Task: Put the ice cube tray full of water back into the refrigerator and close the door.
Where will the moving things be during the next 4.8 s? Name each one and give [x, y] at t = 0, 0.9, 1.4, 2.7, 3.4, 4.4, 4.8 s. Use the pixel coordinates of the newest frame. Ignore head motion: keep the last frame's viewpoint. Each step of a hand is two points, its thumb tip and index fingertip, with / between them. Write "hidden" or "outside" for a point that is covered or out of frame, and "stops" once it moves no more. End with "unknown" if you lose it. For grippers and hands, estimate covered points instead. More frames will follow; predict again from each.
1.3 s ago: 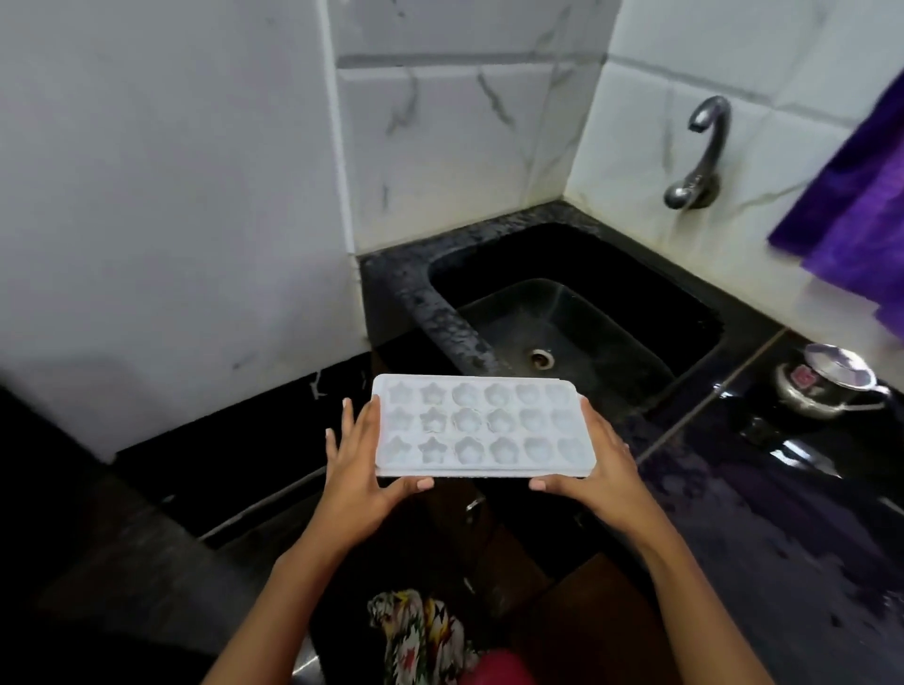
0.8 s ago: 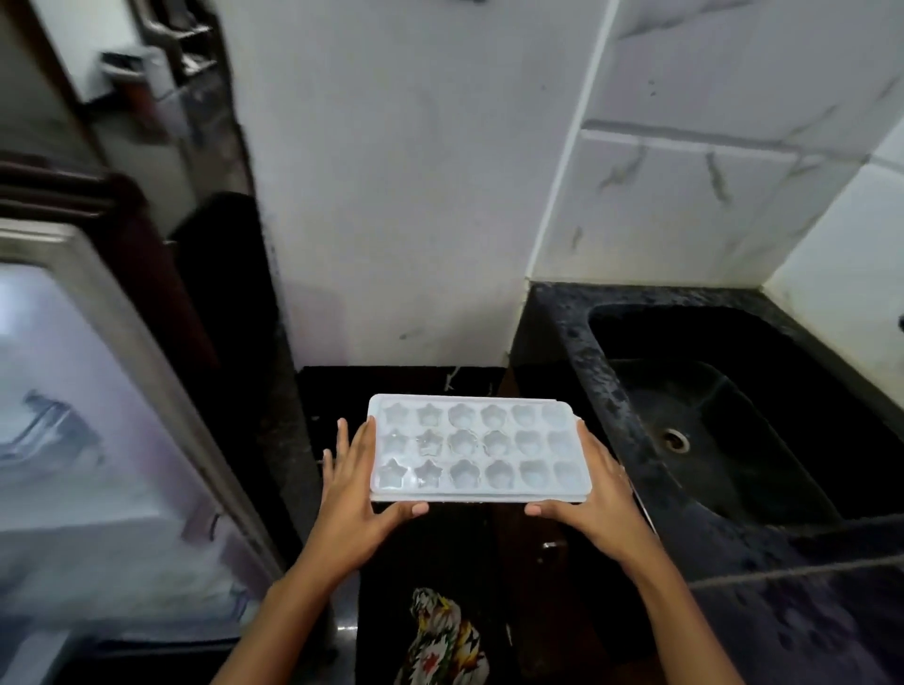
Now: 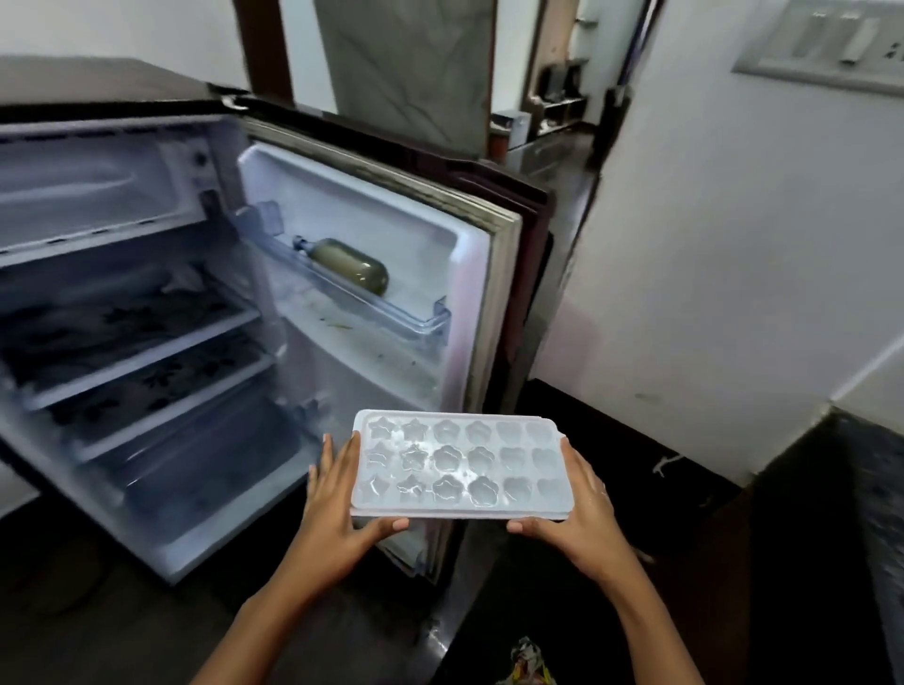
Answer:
white ice cube tray: [462, 465] [177, 362] [101, 300] [64, 215] stops
left hand: [417, 526]/[361, 422] [90, 401]/[42, 343] [9, 320]/outside [30, 223]/outside [19, 230]/outside [114, 286]/[66, 250] [252, 278]/[223, 240]
right hand: [505, 531]/[548, 425] [188, 391]/[243, 311] [131, 313]/[163, 251] [107, 220]/[109, 187] [98, 208]/[115, 179] [164, 259]/[205, 256] [311, 258]/[335, 239]

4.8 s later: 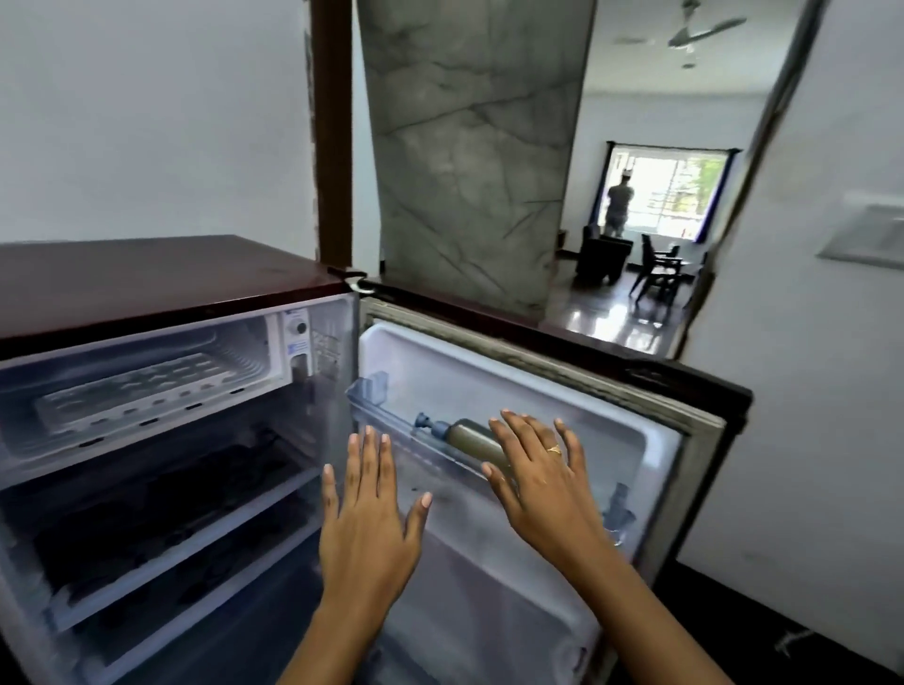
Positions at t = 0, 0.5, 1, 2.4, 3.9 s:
maroon refrigerator door: [516, 487] [512, 483] [531, 496] [357, 583] [221, 484]
left hand: [421, 487]/[378, 439] [607, 490]/[562, 446] [655, 528]/[583, 459] [213, 651]/[149, 573] outside
right hand: [490, 464]/[498, 434] [696, 402]/[701, 367] [726, 409]/[720, 371] [430, 610]/[404, 511] outside

